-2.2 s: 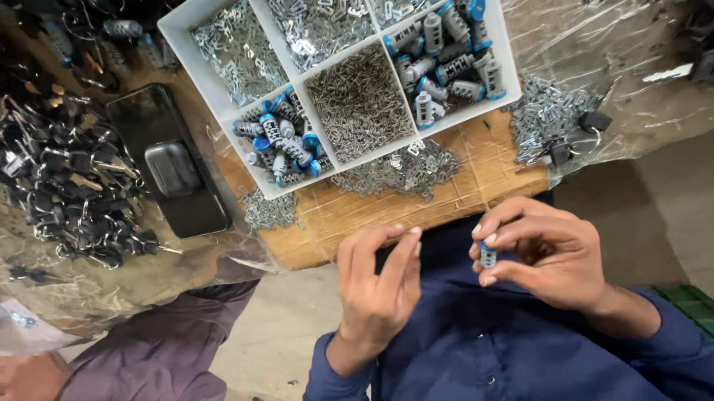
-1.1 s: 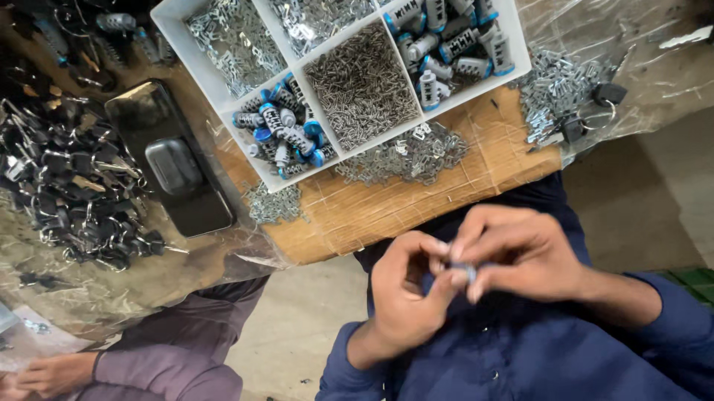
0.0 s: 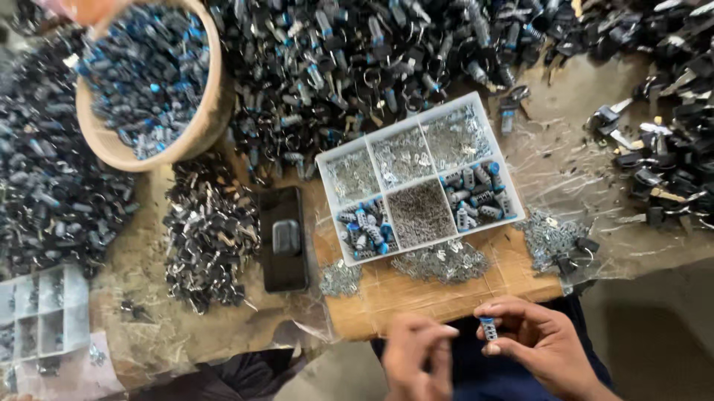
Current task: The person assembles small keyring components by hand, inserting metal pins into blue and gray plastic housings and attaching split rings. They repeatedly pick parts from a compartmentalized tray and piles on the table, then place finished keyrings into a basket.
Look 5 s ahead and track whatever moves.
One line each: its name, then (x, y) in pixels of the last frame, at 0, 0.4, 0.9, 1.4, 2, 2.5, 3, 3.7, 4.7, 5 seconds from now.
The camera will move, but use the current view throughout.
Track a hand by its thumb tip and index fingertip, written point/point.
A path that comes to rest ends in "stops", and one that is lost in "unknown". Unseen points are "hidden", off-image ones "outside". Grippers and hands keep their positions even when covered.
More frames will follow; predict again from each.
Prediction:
gray lock cylinder with blue cap: (489, 327) (492, 327) (482, 331) (483, 357) (494, 379) (551, 351) (549, 361) (520, 356) (463, 369) (465, 359)
left hand: (443, 330)/(447, 326) (463, 332)/(464, 331) (482, 333)/(477, 330) (463, 348)/(463, 345) (483, 379)/(487, 361) (505, 319)/(518, 296) (497, 326)/(501, 303) (486, 341)/(492, 331) (390, 343)/(387, 335) (445, 361)/(443, 355)
right hand: (495, 347)/(488, 315) (497, 345)/(494, 315) (488, 346)/(482, 319) (495, 379)/(489, 350) (497, 397)/(489, 365) (550, 372)/(552, 339) (548, 380)/(550, 347) (522, 379)/(522, 341) (470, 386)/(460, 353) (471, 379)/(465, 347)

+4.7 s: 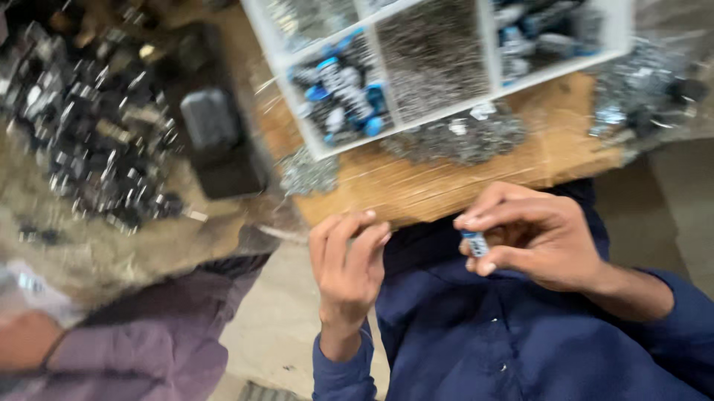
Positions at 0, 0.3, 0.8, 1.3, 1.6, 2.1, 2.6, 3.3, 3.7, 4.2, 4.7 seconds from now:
gray lock cylinder with blue cap: (475, 243) (478, 231) (522, 266) (576, 223) (561, 227) (550, 222) (548, 224) (518, 220) (501, 228) (511, 225) (486, 201)
left hand: (382, 226)/(378, 218) (458, 242)/(457, 237) (521, 256)/(523, 229) (529, 185)/(547, 148) (525, 187)/(538, 153) (518, 195)/(535, 171) (502, 201)/(515, 178) (479, 222)/(480, 221) (483, 251)/(504, 238) (442, 215)/(432, 184) (484, 242)/(483, 248)
right hand: (482, 260)/(473, 226) (484, 252)/(480, 218) (523, 276)/(525, 242) (571, 248)/(586, 211) (557, 248)/(566, 212) (547, 243)/(556, 209) (546, 242)/(554, 207) (518, 243)/(522, 208) (503, 253)/(501, 219) (513, 236)/(512, 206) (494, 222)/(485, 189)

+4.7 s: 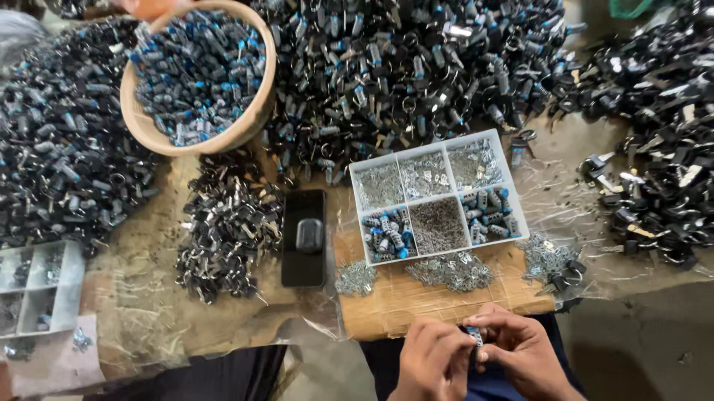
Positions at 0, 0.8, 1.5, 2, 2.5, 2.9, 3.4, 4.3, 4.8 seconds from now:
gray lock cylinder with blue cap: (474, 335) (514, 330) (674, 294) (687, 286) (437, 297) (434, 312) hidden hidden hidden
pair of black keys on a ring: (567, 277) (567, 277) (567, 277) (557, 291) (403, 313) (406, 323) (407, 338) hidden hidden
left hand: (469, 342)/(468, 340) (523, 342)/(514, 315) (539, 295)/(534, 280) (538, 306)/(540, 294) (392, 304)/(388, 295) (411, 316)/(403, 313) (433, 335)/(436, 334) (447, 240)/(441, 235) (448, 234)/(440, 233)
right hand: (481, 352)/(473, 326) (519, 345)/(506, 316) (689, 306)/(687, 290) (702, 299)/(700, 283) (445, 301)/(438, 289) (437, 312)/(435, 300) (486, 329)/(475, 305) (490, 237)/(477, 225) (477, 223)/(465, 211)

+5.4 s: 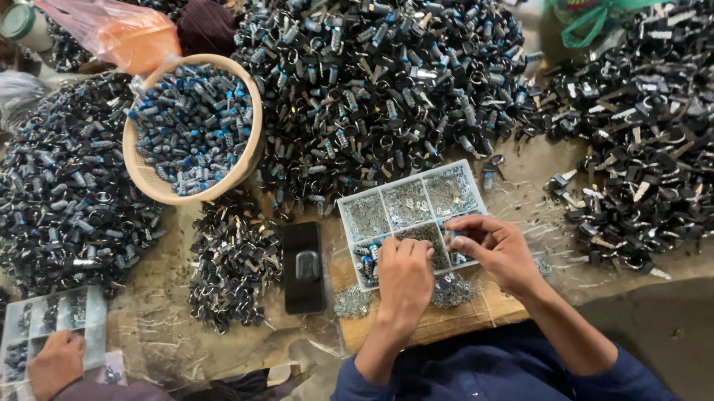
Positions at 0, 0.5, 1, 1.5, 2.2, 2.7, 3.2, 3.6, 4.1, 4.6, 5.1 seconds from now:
gray lock cylinder with blue cap: (450, 237) (451, 240) (443, 239) (440, 244) (435, 239) (444, 228) (438, 237) stops
left hand: (434, 250)/(429, 249) (433, 250)/(431, 247) (429, 255)/(429, 247) (427, 254)/(426, 242) (428, 258)/(423, 248) (433, 248)/(412, 226) (429, 259)/(424, 244) (429, 259)/(424, 244) (430, 259)/(424, 244) (425, 257)/(425, 248) (423, 258)/(423, 253)
right hand: (458, 242)/(450, 228) (453, 252)/(447, 226) (444, 250)/(438, 226) (442, 255)/(435, 231) (439, 253)/(432, 231) (448, 245)/(451, 209) (441, 250)/(436, 227) stops

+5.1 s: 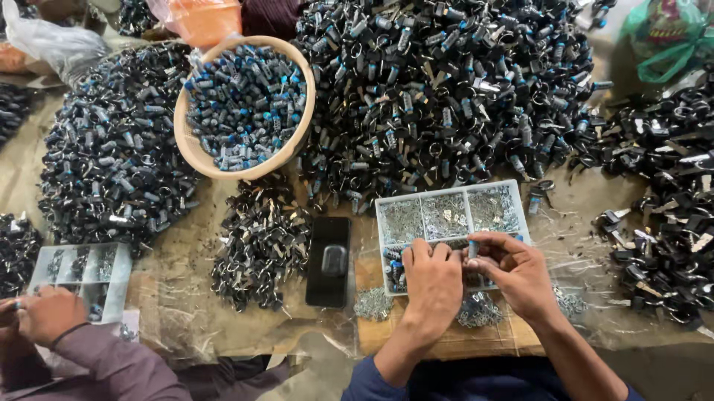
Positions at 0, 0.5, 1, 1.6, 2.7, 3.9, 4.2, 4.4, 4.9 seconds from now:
gray lock cylinder with blue cap: (472, 250) (474, 255) (473, 269) (469, 282) (473, 273) (476, 272) (474, 275) (474, 279) (473, 266)
left hand: (454, 264)/(455, 259) (451, 273)/(455, 261) (453, 274)/(454, 263) (459, 275)/(452, 270) (462, 279)/(460, 271) (464, 279)/(458, 276) (458, 278)/(447, 265) (465, 275)/(452, 267) (472, 264)/(463, 258)
right hand: (474, 264)/(471, 239) (474, 268)/(471, 241) (476, 285)/(478, 260) (476, 291)/(476, 271) (477, 286)/(475, 260) (480, 286)/(482, 263) (477, 290)/(480, 268) (474, 291)/(480, 273) (477, 278)/(478, 259)

